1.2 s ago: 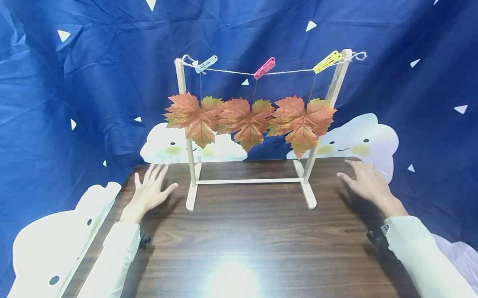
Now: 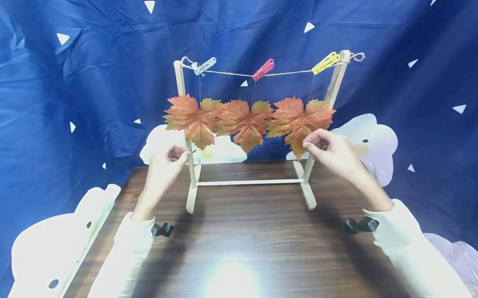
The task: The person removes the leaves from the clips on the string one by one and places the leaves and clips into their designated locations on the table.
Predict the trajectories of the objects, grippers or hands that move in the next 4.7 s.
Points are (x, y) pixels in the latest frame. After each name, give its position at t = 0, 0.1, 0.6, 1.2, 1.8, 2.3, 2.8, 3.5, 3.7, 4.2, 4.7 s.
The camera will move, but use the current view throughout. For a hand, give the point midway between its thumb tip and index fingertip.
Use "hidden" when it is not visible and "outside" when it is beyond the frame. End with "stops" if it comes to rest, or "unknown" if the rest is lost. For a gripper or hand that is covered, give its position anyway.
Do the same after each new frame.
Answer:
left hand: (192, 152) (195, 150) (201, 140) (204, 126) (205, 108) (204, 91) (200, 80) (205, 77) stops
right hand: (310, 144) (305, 142) (282, 133) (252, 115) (233, 94) (224, 72) (220, 54) (217, 58) (216, 58) (212, 62) (213, 61)

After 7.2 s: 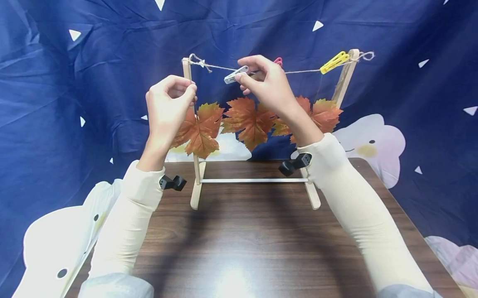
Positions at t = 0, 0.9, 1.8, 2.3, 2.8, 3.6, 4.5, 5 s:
orange maple leaf: (199, 130) (210, 147) (235, 165) (246, 181) (250, 188) (252, 199) (248, 210) (247, 214)
light blue clothespin: (236, 75) (266, 107) (298, 129) (308, 139) (315, 146) (330, 159) (336, 181) (334, 183)
left hand: (200, 85) (204, 108) (217, 134) (221, 150) (223, 162) (227, 178) (221, 194) (221, 206)
right hand: (242, 70) (273, 102) (301, 131) (311, 142) (319, 147) (337, 160) (341, 181) (338, 183)

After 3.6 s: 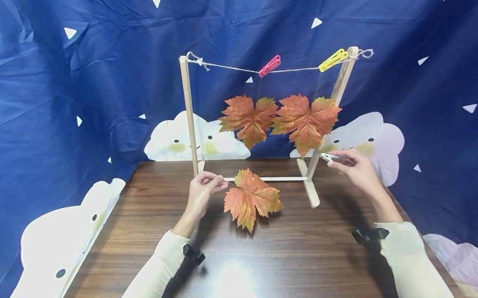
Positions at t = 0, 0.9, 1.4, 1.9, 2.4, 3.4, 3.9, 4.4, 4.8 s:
orange maple leaf: (251, 199) (246, 209) (246, 213) (248, 213) stops
light blue clothespin: (329, 158) (335, 180) stops
left hand: (226, 178) (220, 193) (220, 205) (221, 211) (222, 212) (222, 208) (220, 187) (222, 165) (231, 148)
right hand: (336, 158) (340, 180) (337, 182) (337, 181) (335, 180) (339, 176) (340, 157) (334, 143) (324, 133)

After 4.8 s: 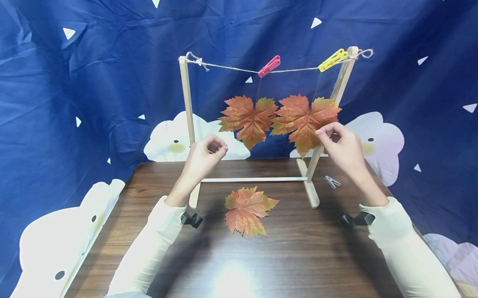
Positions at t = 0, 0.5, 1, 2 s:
left hand: (231, 148) (244, 132) (254, 111) (262, 85)
right hand: (324, 133) (306, 116) (290, 98) (281, 55)

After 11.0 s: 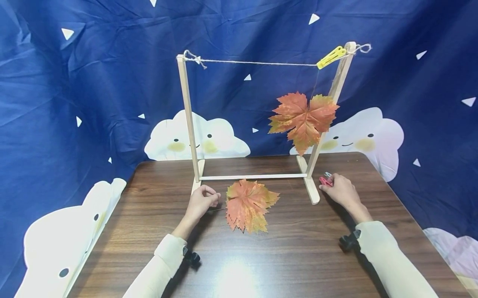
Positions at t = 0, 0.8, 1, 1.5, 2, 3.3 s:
left hand: (223, 195) (221, 206) (221, 205) (220, 199) (223, 183) (288, 100)
right hand: (330, 185) (329, 185) (329, 185) (330, 183) (344, 157) (356, 50)

